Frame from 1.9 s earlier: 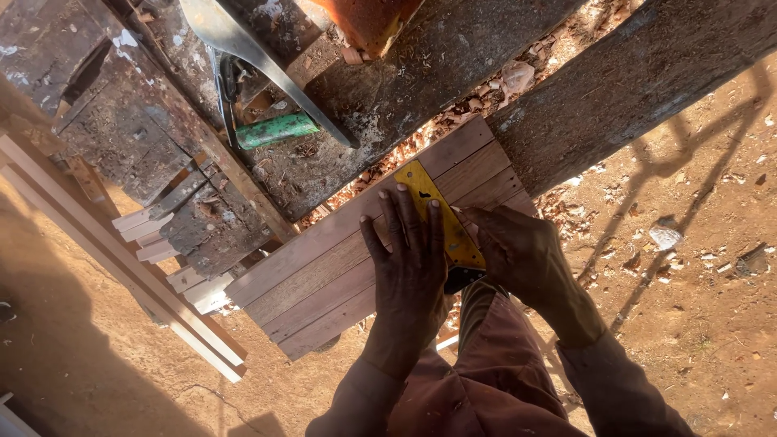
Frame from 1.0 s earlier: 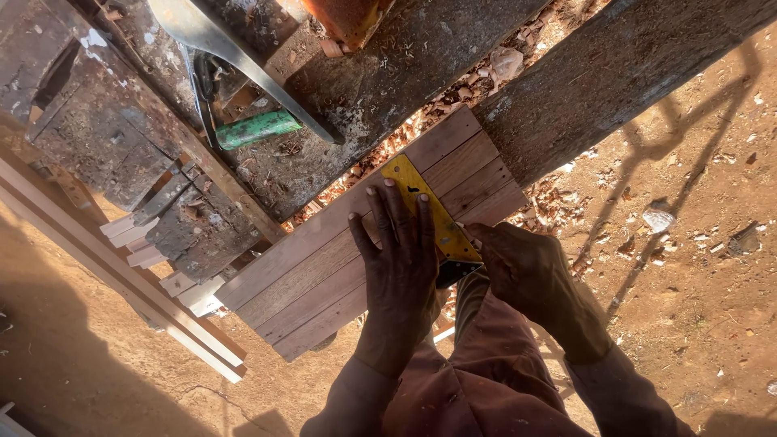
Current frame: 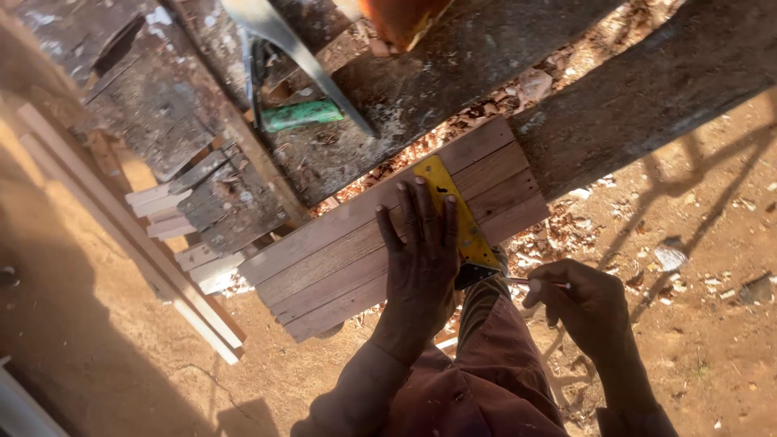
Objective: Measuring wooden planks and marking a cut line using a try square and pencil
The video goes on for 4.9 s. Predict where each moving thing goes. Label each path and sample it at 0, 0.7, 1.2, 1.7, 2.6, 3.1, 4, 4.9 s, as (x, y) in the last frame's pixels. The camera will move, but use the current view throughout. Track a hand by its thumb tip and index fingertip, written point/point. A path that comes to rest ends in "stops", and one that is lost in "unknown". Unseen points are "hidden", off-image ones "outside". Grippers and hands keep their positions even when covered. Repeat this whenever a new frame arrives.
yellow try square with black handle: (459, 218) (454, 222) (459, 217) (469, 210) (271, 263) (301, 274) stops
red pencil: (534, 283) hidden hidden hidden (238, 198) (260, 208) (267, 184) (266, 186)
left hand: (458, 256)/(451, 198) (458, 252)/(442, 200) (392, 317)/(397, 311) (382, 307)/(399, 308) (330, 341)/(345, 323) (328, 326)/(344, 327) (328, 331)/(330, 335) (326, 330)/(333, 333)
right hand: (536, 283)/(530, 285) (474, 265)/(487, 294) (480, 265)/(481, 287) (517, 248)/(519, 254) (259, 230)/(257, 224) (274, 229)/(286, 226) (280, 212)/(281, 204) (282, 212)/(278, 206)

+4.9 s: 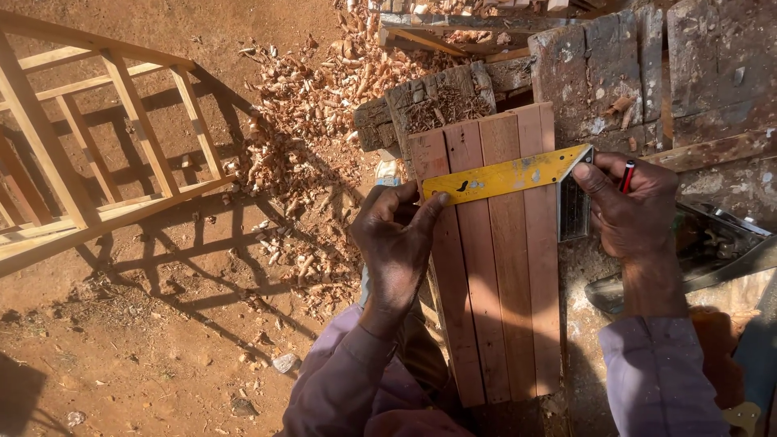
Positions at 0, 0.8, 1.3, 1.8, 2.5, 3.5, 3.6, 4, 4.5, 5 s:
yellow try square with black handle: (512, 175) (514, 176) (514, 176) (514, 176) (514, 175) (472, 181) (486, 180) (516, 175) (516, 175) (488, 182)
red pencil: (626, 177) (628, 178) (626, 178) (624, 179) (650, 178) (486, 157) (505, 150) (657, 131) (619, 186) (520, 171)
right hand: (579, 170)/(581, 161) (580, 169)/(579, 156) (580, 167)/(578, 163) (582, 169)/(586, 193) (701, 140)/(636, 150) (467, 155)/(466, 155) (489, 150)/(486, 151) (638, 114)/(635, 93) (585, 171)/(595, 158) (512, 165)/(496, 164)

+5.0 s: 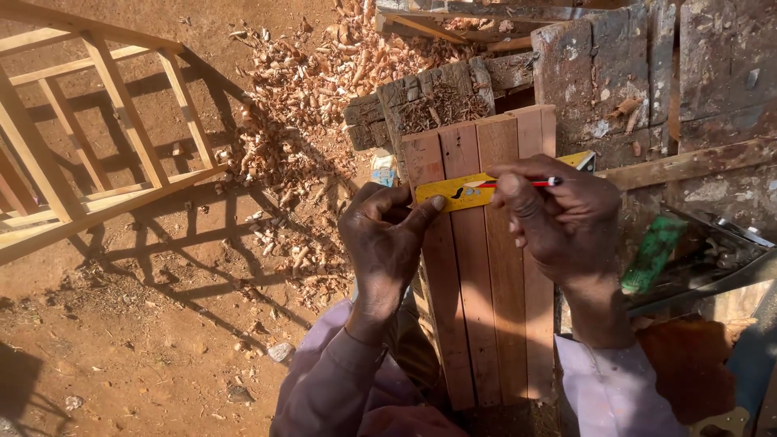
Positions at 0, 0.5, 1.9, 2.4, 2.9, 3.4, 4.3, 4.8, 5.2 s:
yellow try square with black handle: (483, 191) (550, 172) (496, 187) (504, 185) (515, 182) (515, 182) (511, 179) (511, 157) (511, 149)
red pencil: (517, 183) (474, 179) (528, 163) (545, 158) (598, 147) (679, 134) (618, 166) (625, 148) (628, 139)
left hand: (439, 198)/(422, 190) (444, 193)/(419, 190) (442, 197)/(425, 190) (443, 196)/(427, 191) (441, 197)/(427, 185) (442, 197)/(425, 188) (439, 197)/(412, 183) (433, 179)/(413, 175) (430, 169)/(412, 170)
right hand: (509, 177)/(492, 174) (457, 170)/(454, 162) (513, 166)/(509, 163) (533, 159)/(521, 160) (585, 141)/(576, 145) (670, 128)/(657, 111) (587, 176)/(606, 159) (587, 153)/(607, 138) (588, 141)/(609, 128)

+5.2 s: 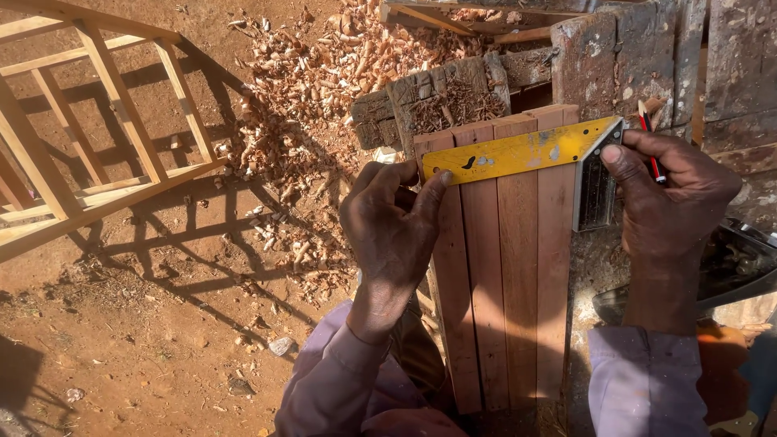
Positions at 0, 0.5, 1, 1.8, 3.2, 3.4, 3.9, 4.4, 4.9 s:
yellow try square with black handle: (528, 152) (527, 153) (527, 151) (528, 152) (571, 137) (577, 136) (585, 134) (509, 157) (522, 155)
red pencil: (651, 142) (649, 142) (648, 141) (661, 140) (468, 147) (470, 146) (481, 144) (540, 132) (564, 127)
left hand: (444, 173)/(425, 174) (442, 173)/(423, 174) (444, 172)/(425, 175) (442, 174)/(423, 174) (455, 163)/(427, 176) (452, 164)/(424, 177) (446, 170)/(426, 172) stops
right hand: (608, 144)/(630, 130) (608, 146)/(632, 132) (607, 146)/(629, 131) (615, 147)/(637, 126) (468, 145)/(455, 139) (470, 144)/(459, 141) (476, 143)/(466, 142) (533, 126)/(523, 136) (560, 125)/(554, 115)

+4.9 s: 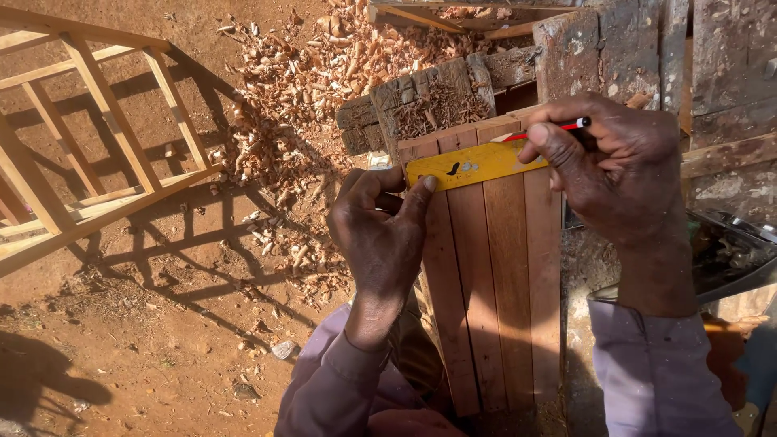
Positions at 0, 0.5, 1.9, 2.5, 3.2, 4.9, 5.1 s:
yellow try square with black handle: (504, 159) (509, 157) (514, 155) (513, 153) (512, 148) (479, 185) (493, 290)
red pencil: (543, 131) (565, 128) (688, 90) (620, 147) (618, 143) (511, 220) (492, 411)
left hand: (427, 179)/(407, 181) (428, 178)/(410, 182) (429, 180)/(414, 181) (429, 176)/(410, 178) (425, 175)/(409, 179) (461, 249)/(490, 214) (404, 358)/(422, 349)
right hand: (538, 130)/(532, 120) (561, 128)/(553, 121) (679, 93)/(668, 65) (597, 138)/(605, 122) (596, 132)/(604, 116) (460, 275)/(472, 245) outside/(448, 405)

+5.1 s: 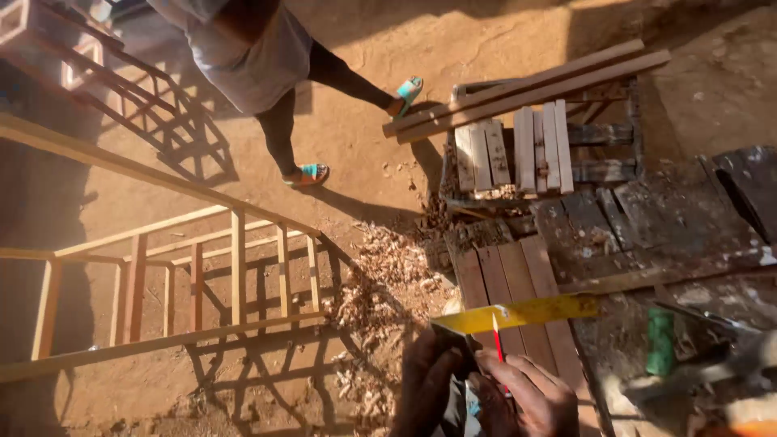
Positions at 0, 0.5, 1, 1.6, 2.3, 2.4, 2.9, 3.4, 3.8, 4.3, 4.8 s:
yellow try square with black handle: (507, 316) (489, 300) (493, 290) (495, 287) (495, 285) (496, 286) (487, 288) (482, 287) stops
red pencil: (500, 352) (574, 409) (549, 356) (546, 338) (533, 315) (528, 312) (506, 279) (499, 277) (495, 279) stops
left hand: (459, 358)/(470, 355) (464, 308)/(451, 335) (467, 296)/(462, 309) (469, 295)/(461, 310) (470, 293)/(465, 304) (472, 290)/(466, 302) stops
right hand: (477, 376)/(478, 352) (553, 415)/(551, 409) (535, 369)/(537, 366) (529, 348)/(531, 343) (516, 326)/(521, 321) (514, 315)/(517, 309) (501, 277)/(497, 273) (495, 275)/(490, 272) (491, 276)/(485, 275) (488, 275)/(483, 274) (484, 276)/(481, 274)

